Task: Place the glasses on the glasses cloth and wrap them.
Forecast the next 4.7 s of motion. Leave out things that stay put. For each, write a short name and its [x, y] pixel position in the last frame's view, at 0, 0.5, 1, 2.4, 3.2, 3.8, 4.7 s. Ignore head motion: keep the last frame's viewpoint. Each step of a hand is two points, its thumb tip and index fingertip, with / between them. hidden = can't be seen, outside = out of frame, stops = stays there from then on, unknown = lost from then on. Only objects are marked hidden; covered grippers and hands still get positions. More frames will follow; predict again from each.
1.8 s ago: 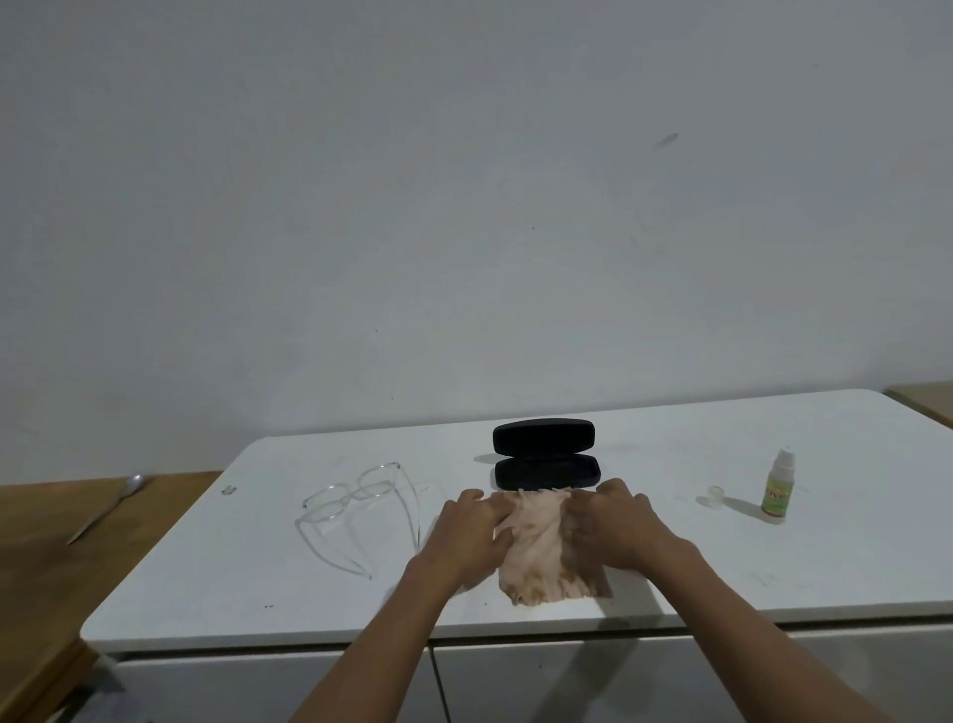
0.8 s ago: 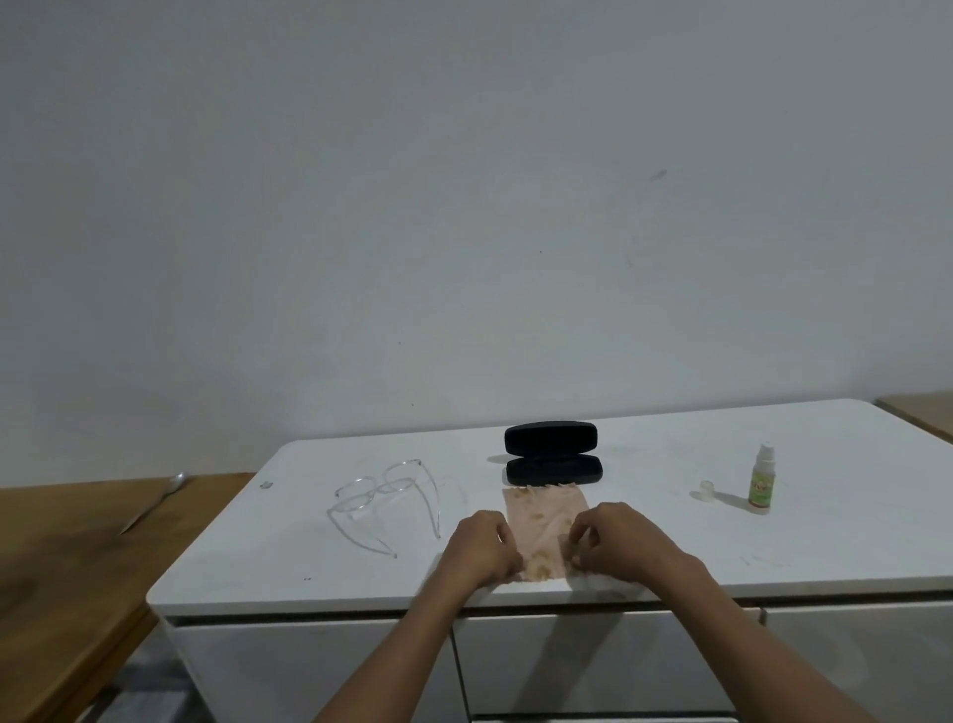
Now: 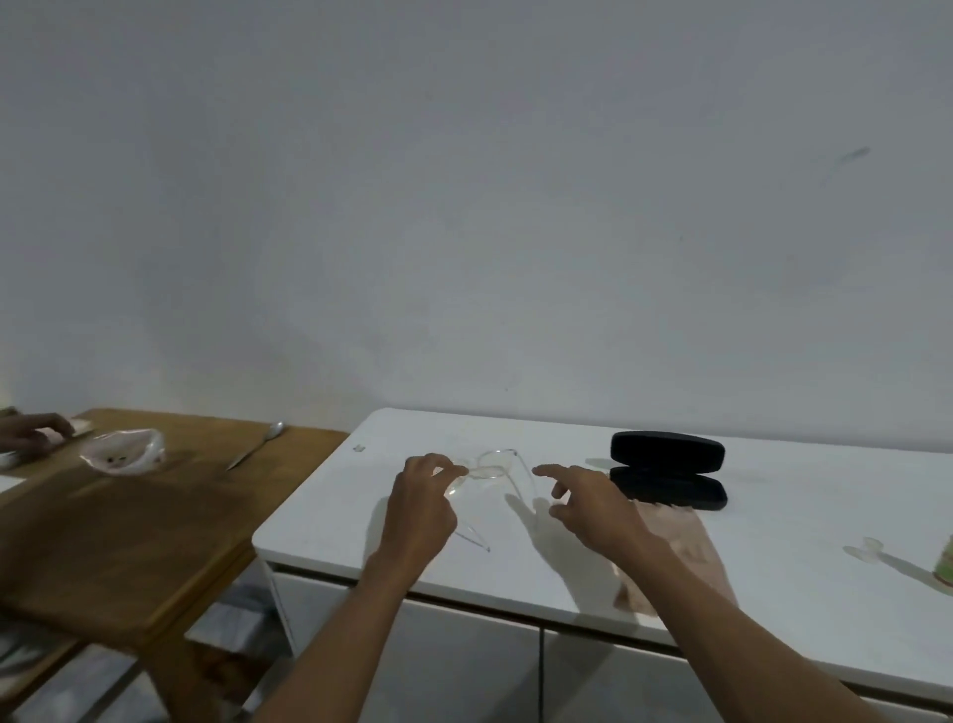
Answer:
beige glasses cloth: [685, 549] [685, 549] [685, 549] [685, 549] [674, 560] [680, 556] [672, 575]
clear-framed glasses: [482, 471] [484, 465] [571, 482] [677, 542] stops
left hand: [426, 507]/[463, 473] [440, 486]/[446, 475] [516, 462]/[525, 452] [594, 507]/[599, 504] [620, 504]/[614, 506] [608, 514]/[625, 507] [578, 539]/[600, 540]
right hand: [556, 508]/[533, 472] [545, 473]/[530, 463] [635, 451]/[631, 440] [740, 515]/[730, 509] [708, 522]/[709, 526] [715, 506]/[694, 510] [771, 546]/[762, 553]

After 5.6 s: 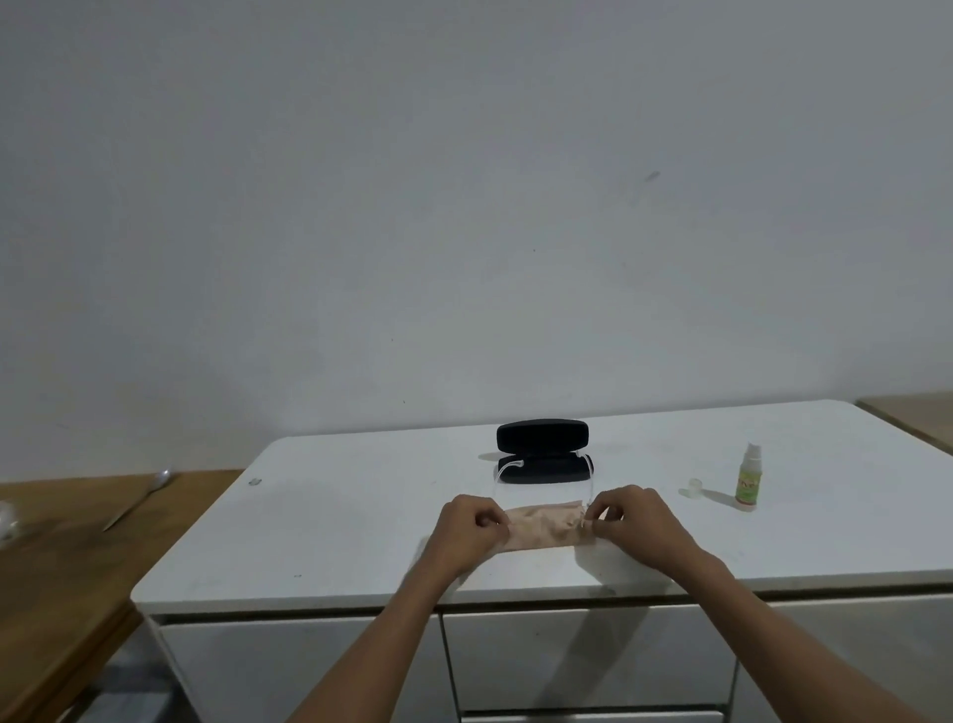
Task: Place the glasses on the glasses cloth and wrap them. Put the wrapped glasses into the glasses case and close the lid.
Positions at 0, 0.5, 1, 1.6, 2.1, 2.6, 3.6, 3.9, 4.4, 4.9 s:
beige glasses cloth: [542, 526] [540, 520] [542, 520] [542, 520] [534, 521] [533, 520] [538, 477] [539, 451] [539, 460] [538, 463]
clear-framed glasses: [543, 511] [543, 511] [542, 505] [541, 505] [535, 507] [538, 510] [541, 466] [544, 443] [543, 455] [541, 458]
left hand: [500, 535]/[512, 536] [501, 513]/[501, 522] [496, 506]/[495, 493] [490, 509]/[515, 483] [493, 509]/[506, 497] [528, 533]/[520, 491] [524, 486]/[528, 453] [527, 463]/[530, 432] [526, 469]/[529, 445] [521, 466]/[521, 452]
right hand: [588, 525]/[589, 531] [580, 503]/[580, 505] [582, 486]/[590, 471] [582, 481]/[581, 480] [559, 495]/[552, 491] [544, 523]/[550, 500] [562, 470]/[555, 453] [561, 446]/[559, 440] [561, 468]/[554, 451] [561, 460]/[554, 444]

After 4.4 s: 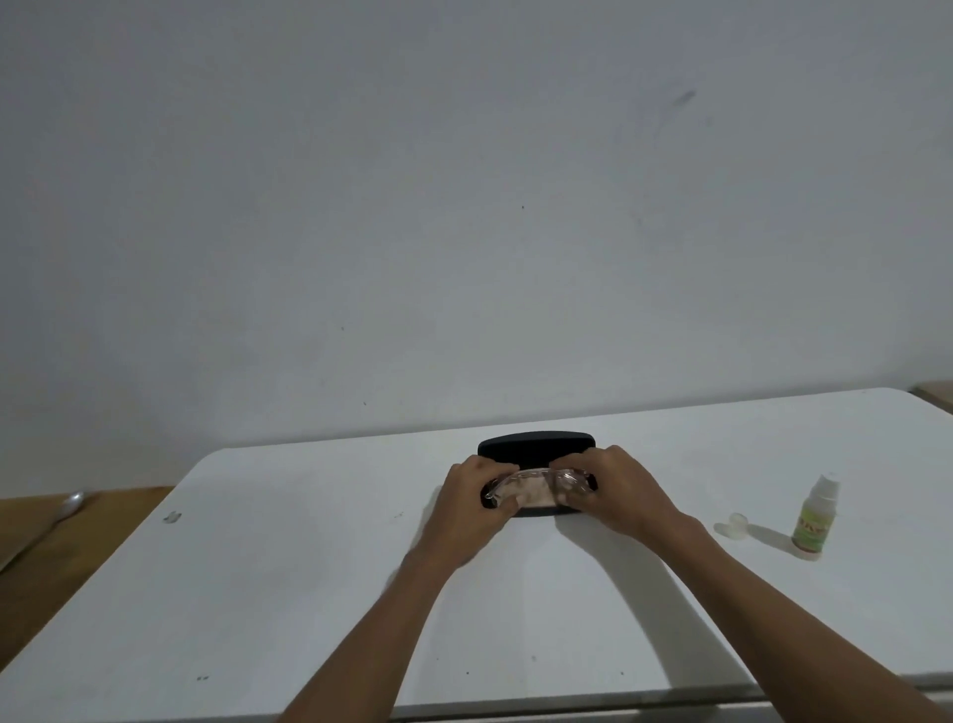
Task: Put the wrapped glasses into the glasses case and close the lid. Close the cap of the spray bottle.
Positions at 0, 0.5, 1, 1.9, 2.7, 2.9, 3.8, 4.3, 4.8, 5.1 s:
black glasses case: [536, 467] [536, 467] [536, 467] [537, 479] [536, 489] [534, 486] [519, 426] stops
left hand: [516, 500]/[520, 468] [509, 494]/[509, 474] [493, 455]/[480, 443] [496, 455]/[497, 454] [504, 517]/[498, 472] [500, 510]/[494, 468] [490, 446]/[486, 417] [593, 470]/[587, 444] [760, 551]/[758, 503] [738, 531]/[750, 514]
right hand: [561, 497]/[551, 474] [561, 485]/[552, 462] [576, 436]/[584, 414] [573, 453]/[570, 445] [572, 510]/[573, 482] [571, 502]/[573, 478] [550, 435]/[549, 412] [658, 398]/[650, 377] [819, 500]/[849, 472] [803, 522]/[811, 502]

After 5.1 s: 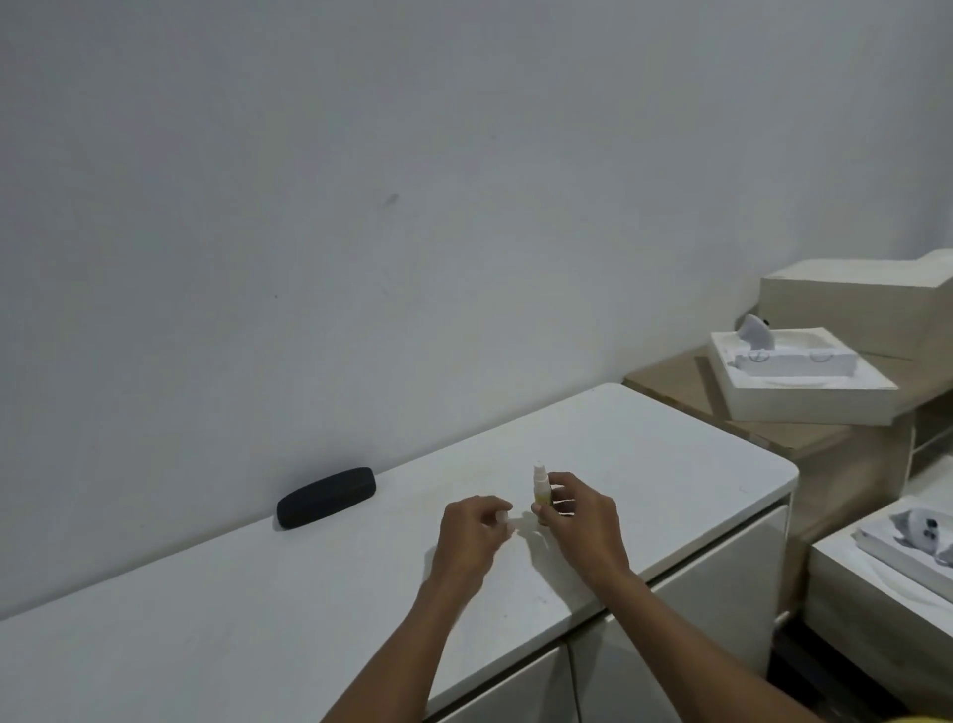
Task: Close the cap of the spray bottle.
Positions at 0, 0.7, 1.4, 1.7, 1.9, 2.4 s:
small spray bottle with green label: [543, 495] [542, 489] [543, 491] [538, 489] [498, 483] [397, 465]
small clear bottle cap: [503, 517] [535, 458] [538, 467] [536, 461] [496, 456] [397, 443]
left hand: [504, 530]/[509, 513] [540, 471]/[538, 450] [538, 486]/[528, 439] [446, 529]/[428, 503] [393, 547]/[357, 517] [386, 542]/[340, 517]
right hand: [536, 506]/[539, 489] [536, 506]/[536, 490] [535, 506]/[537, 486] [532, 504]/[535, 488] [495, 496]/[496, 483] [393, 474]/[400, 462]

